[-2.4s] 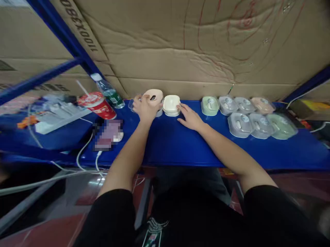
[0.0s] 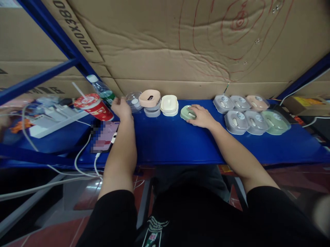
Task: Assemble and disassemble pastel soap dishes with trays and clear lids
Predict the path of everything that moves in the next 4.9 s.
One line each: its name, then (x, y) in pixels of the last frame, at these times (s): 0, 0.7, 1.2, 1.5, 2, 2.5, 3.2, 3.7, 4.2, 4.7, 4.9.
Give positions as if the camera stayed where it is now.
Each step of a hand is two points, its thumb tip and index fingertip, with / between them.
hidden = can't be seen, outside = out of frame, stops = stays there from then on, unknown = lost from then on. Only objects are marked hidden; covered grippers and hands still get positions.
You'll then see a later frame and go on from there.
green soap dish shell: (188, 113) (182, 107) (182, 107) (199, 98) (190, 100) (150, 81) (149, 92) (148, 92) (148, 92) (150, 91) (151, 91)
gray soap dish shell: (237, 123) (237, 123) (237, 123) (237, 123) (237, 123) (237, 123) (237, 123) (237, 123) (237, 123) (230, 125) (227, 125)
cream soap tray: hidden hidden (185, 119) (185, 115) (182, 124) (178, 120) (184, 115) (175, 99) (169, 100) stops
clear plastic lid: (237, 120) (237, 120) (237, 120) (237, 120) (237, 120) (237, 120) (237, 120) (237, 120) (237, 120) (216, 119) (208, 118)
right hand: (187, 122)/(187, 109) (182, 116)/(182, 103) (186, 108)/(187, 97) (207, 95)/(200, 92) (202, 101)/(194, 90) (174, 131)/(174, 123) (181, 124)/(180, 124) (179, 109)/(177, 110) (178, 110)/(175, 102) (210, 110)/(218, 104) (199, 113)/(205, 104)

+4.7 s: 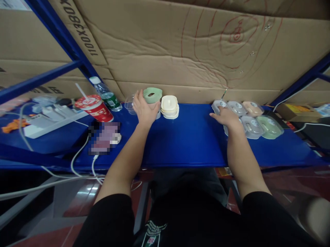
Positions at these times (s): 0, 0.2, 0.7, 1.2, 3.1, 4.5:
gray soap dish shell: (227, 128) (225, 129) (185, 122) (184, 124) (182, 123) (198, 101)
clear plastic lid: (214, 122) (206, 121) (186, 120) (187, 112) hidden (132, 103)
left hand: (160, 103)/(143, 90) (160, 103)/(143, 89) (165, 104)/(152, 91) (169, 110)/(170, 102) unknown
right hand: (208, 114)/(216, 108) (199, 117)/(204, 108) (186, 130)/(184, 113) (187, 120)/(186, 109) (183, 134)/(182, 116) (202, 107)/(192, 100)

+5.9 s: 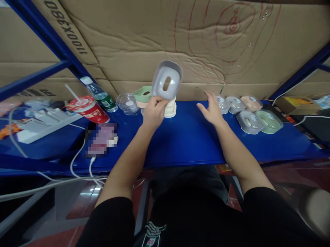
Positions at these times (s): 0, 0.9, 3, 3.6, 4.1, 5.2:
gray soap dish shell: (167, 81) (146, 91) stops
gray soap dish shell: (223, 106) (207, 108) (202, 109) (187, 105) (201, 100) (185, 94)
cream soap tray: hidden hidden hidden (182, 105) (169, 92) (167, 97)
clear plastic lid: (223, 103) (207, 106) (126, 98) (126, 101) stops
left hand: (165, 105)/(168, 102) (155, 102)/(144, 88) (130, 95)/(127, 90) (187, 120)/(185, 120) (171, 108)/(172, 107) (182, 114)/(186, 112)
right hand: (197, 103)/(202, 92) (201, 111)/(206, 102) (197, 117)/(201, 106) (187, 108)/(188, 101) (203, 99)/(202, 98) (193, 104)/(193, 92)

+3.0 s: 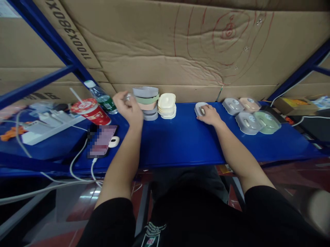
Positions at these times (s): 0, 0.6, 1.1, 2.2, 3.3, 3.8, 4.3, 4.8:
gray soap dish shell: (202, 110) (187, 106) (200, 102) (185, 95) (146, 87) stops
gray soap dish shell: (233, 107) (233, 107) (233, 107) (233, 107) (233, 107) (230, 105) (200, 112) (194, 122)
cream soap tray: hidden (182, 107) (169, 94) (167, 98) stops
clear plastic lid: (234, 104) (234, 104) (234, 104) (234, 104) (234, 104) (230, 103) (200, 109) (187, 113)
left hand: (131, 97)/(129, 92) (187, 121)/(185, 121) (171, 109)/(172, 108) (182, 115)/(185, 113) (158, 99)/(155, 91) (185, 126)/(186, 123) (179, 121)/(180, 118) (177, 118)/(177, 110)
right hand: (197, 118)/(200, 107) (186, 109)/(187, 103) (202, 100)/(201, 100) (192, 106)/(192, 94) (201, 100)/(205, 88) (214, 108)/(223, 103) (198, 119)/(197, 107) (194, 112)/(190, 111)

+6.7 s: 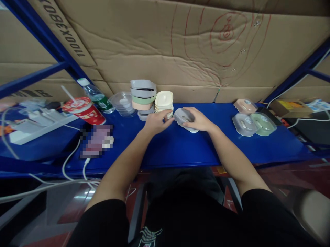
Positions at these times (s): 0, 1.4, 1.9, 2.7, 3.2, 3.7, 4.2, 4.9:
gray soap dish shell: (184, 117) (144, 82) stops
gray soap dish shell: (244, 126) (244, 126) (244, 126) (244, 126) (244, 126) (244, 126) (198, 124) (178, 128)
cream soap tray: (192, 130) (188, 123) (184, 124) (172, 93) (164, 95) stops
clear plastic lid: (245, 122) (245, 122) (245, 122) (245, 122) (245, 122) (223, 122) (198, 121) (177, 120)
left hand: (171, 118)/(170, 110) (151, 82)/(129, 67) (164, 109)/(159, 100) (163, 110)/(163, 110) (166, 112)/(166, 112) (168, 114)/(167, 109) (171, 118)/(171, 114) (180, 127)/(177, 108)
right hand: (183, 125)/(181, 108) (192, 124)/(191, 115) (194, 136)/(188, 125) (177, 106)/(176, 104) (172, 103)/(168, 95) (222, 110)/(231, 102) (195, 131)/(192, 116) (178, 133)/(176, 112)

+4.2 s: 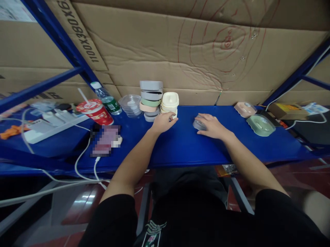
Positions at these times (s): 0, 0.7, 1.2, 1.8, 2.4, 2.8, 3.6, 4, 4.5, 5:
gray soap dish shell: (202, 124) (183, 128) (183, 128) (183, 128) (182, 128) (186, 123) (193, 111) (152, 71) (153, 80) (151, 81)
clear plastic lid: (202, 121) (184, 120) (166, 96) (130, 98) (132, 102) stops
left hand: (176, 119)/(175, 115) (185, 127)/(181, 109) (168, 108)/(163, 104) (132, 102)/(125, 101) (133, 101)/(116, 92) (180, 126)/(177, 116) (186, 121)/(184, 107) (160, 78)/(139, 62) (157, 81)/(145, 73) (157, 85)/(139, 72)
right hand: (198, 131)/(195, 118) (183, 133)/(181, 113) (187, 126)/(191, 106) (186, 126)/(186, 112) (183, 141)/(180, 122) (186, 133)/(184, 115) (199, 118)/(197, 102) (189, 124)/(193, 103) (186, 128)/(186, 109) (178, 116)/(182, 99)

